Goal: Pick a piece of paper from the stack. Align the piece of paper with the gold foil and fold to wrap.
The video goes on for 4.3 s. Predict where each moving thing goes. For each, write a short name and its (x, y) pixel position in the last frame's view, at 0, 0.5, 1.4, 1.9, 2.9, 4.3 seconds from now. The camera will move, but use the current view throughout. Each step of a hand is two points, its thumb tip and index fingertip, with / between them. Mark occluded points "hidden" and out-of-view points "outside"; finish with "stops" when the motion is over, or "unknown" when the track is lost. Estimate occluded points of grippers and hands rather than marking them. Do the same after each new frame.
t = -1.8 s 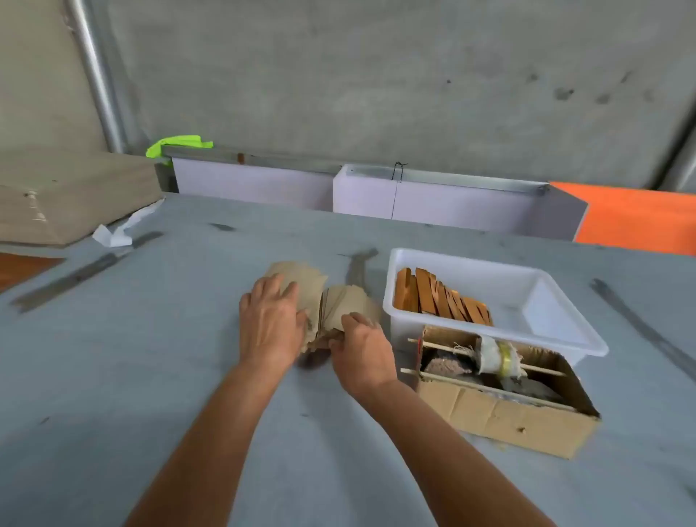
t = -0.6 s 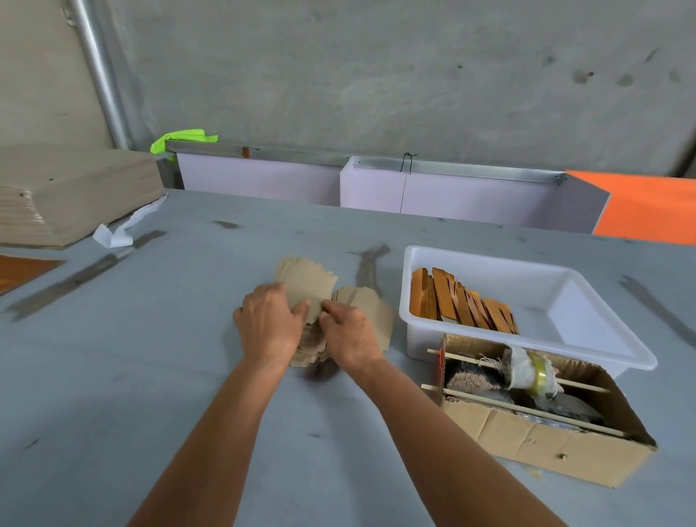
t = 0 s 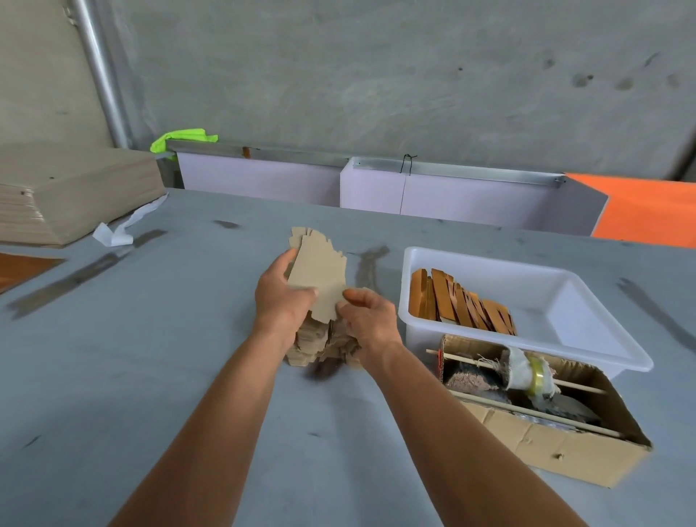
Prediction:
gold foil paper box blank: hidden hidden hidden (359, 307) (360, 273) (558, 523)
small bunch of brown paper blanks: (318, 272) (352, 278) (353, 305) (361, 315) stops
left hand: (314, 292)/(297, 250) (334, 295)/(321, 254) (332, 314)/(323, 294) (335, 312)/(316, 298) (311, 296)/(309, 287) (501, 468)/(515, 466)
right hand: (337, 307)/(340, 295) (360, 304)/(369, 289) (355, 328)/(360, 321) (348, 332)/(349, 322) (383, 273)/(379, 291) (611, 494)/(617, 506)

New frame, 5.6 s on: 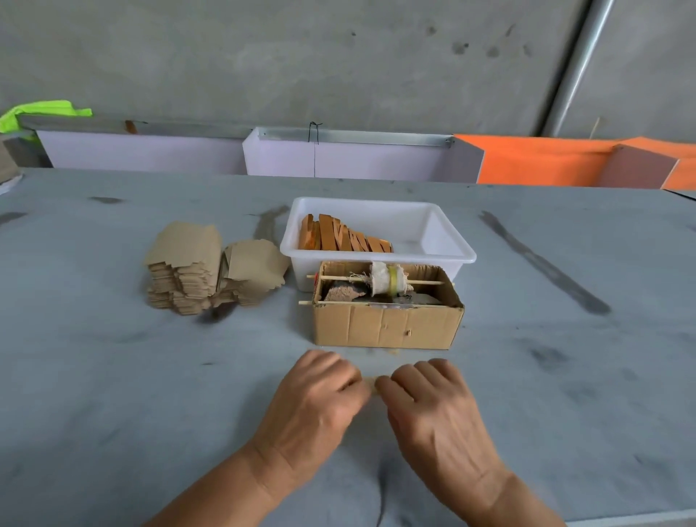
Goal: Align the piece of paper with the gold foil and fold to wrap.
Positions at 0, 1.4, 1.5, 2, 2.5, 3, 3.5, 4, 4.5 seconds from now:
gold foil paper box blank: (370, 386) (369, 402) (368, 403) (363, 399) (351, 392) (361, 398) (357, 398) (361, 405) (362, 401)
left hand: (348, 387)/(348, 400) (346, 412)/(330, 411) (339, 411)/(337, 406) (328, 442)/(340, 449) (313, 449)/(336, 452) (345, 374)/(343, 351) (345, 373)/(344, 362) (346, 388)/(353, 375) (345, 363)/(352, 366)
right hand: (417, 395)/(401, 407) (412, 425)/(410, 422) (413, 426)/(399, 424) (399, 459)/(383, 464) (371, 402)/(361, 409) (395, 369)/(390, 361) (383, 369)/(374, 361) (386, 365)/(373, 352) (391, 372)/(385, 380)

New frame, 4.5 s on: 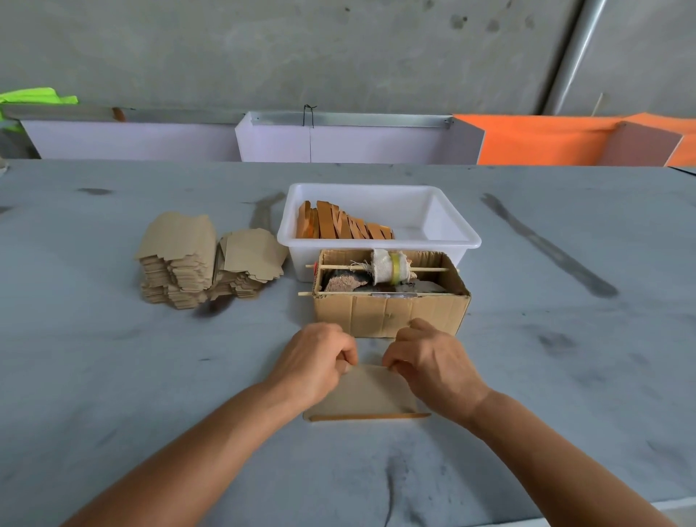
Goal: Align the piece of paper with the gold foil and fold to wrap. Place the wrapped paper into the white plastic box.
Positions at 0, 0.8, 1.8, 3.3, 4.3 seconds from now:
gold foil paper box blank: (367, 393) (370, 394) (380, 380) (383, 359) (388, 335)
left hand: (348, 355)/(355, 357) (355, 365)/(355, 365) (350, 393)/(346, 377) (351, 353)/(346, 319) (355, 332)/(351, 332)
right hand: (396, 363)/(389, 371) (412, 402)/(390, 395) (408, 389)/(399, 374) (415, 346)/(434, 344) (424, 342)/(429, 331)

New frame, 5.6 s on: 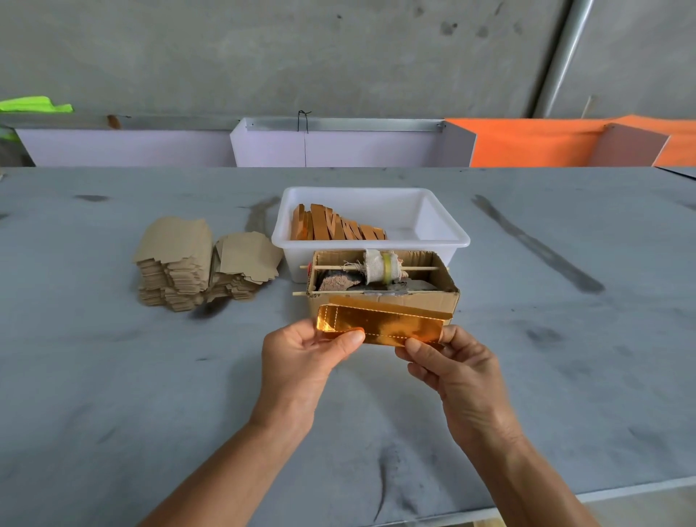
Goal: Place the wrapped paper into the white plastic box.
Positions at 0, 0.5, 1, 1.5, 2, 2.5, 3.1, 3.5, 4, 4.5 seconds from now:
gold foil paper box blank: (381, 325) (377, 325) (388, 330) (386, 339) (387, 334) (387, 330) (364, 310) (351, 309) (351, 313) (354, 315)
left hand: (362, 334)/(358, 328) (358, 335)/(328, 303) (361, 349)/(356, 332) (358, 351)/(358, 339) (362, 353)/(362, 321) (373, 348)/(351, 327) (362, 318)/(358, 318) (353, 316)/(349, 315) (350, 320)/(345, 315) (352, 321)/(346, 317)
right hand: (406, 347)/(416, 340) (392, 347)/(407, 318) (409, 346)/(410, 336) (403, 350)/(404, 322) (381, 351)/(377, 347) (387, 340)/(394, 349) (393, 318)/(381, 324) (422, 260)/(410, 266) (385, 285)/(402, 279) (382, 285)/(401, 273)

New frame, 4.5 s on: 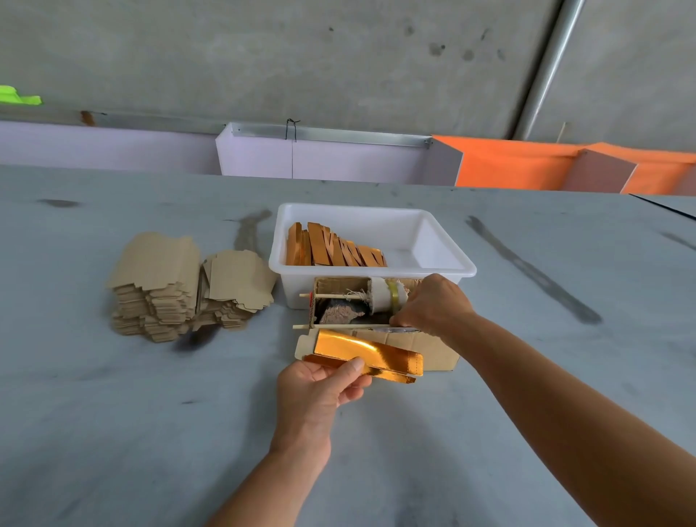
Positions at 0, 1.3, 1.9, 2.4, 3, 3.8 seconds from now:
right hand: (388, 316)/(408, 303) (399, 326)/(409, 303) (386, 312)/(409, 297) (385, 312)/(409, 294) (397, 316)/(406, 304) (404, 316)/(418, 300)

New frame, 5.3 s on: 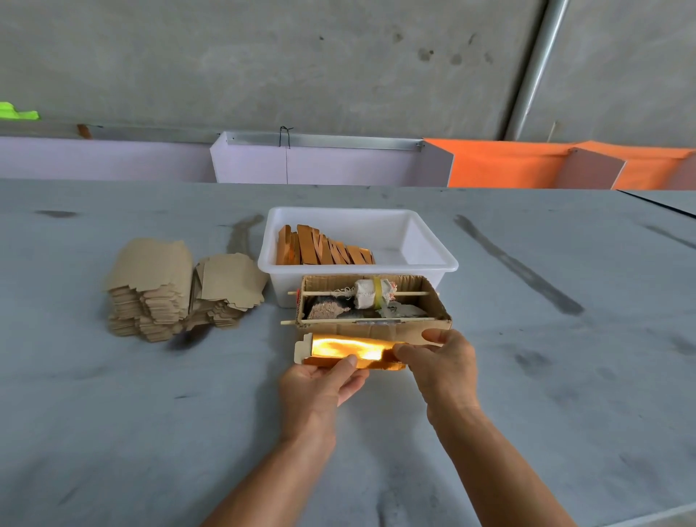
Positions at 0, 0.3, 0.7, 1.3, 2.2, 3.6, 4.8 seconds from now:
gold foil paper box blank: (355, 351) (354, 355) (354, 358) (354, 360) (358, 358) (350, 359) (344, 366)
right hand: (393, 343)/(420, 330) (387, 346)/(413, 334) (390, 348)/(399, 343) (392, 347)/(399, 347) (387, 363)/(408, 356) (363, 380)/(362, 366) (350, 390)/(351, 376)

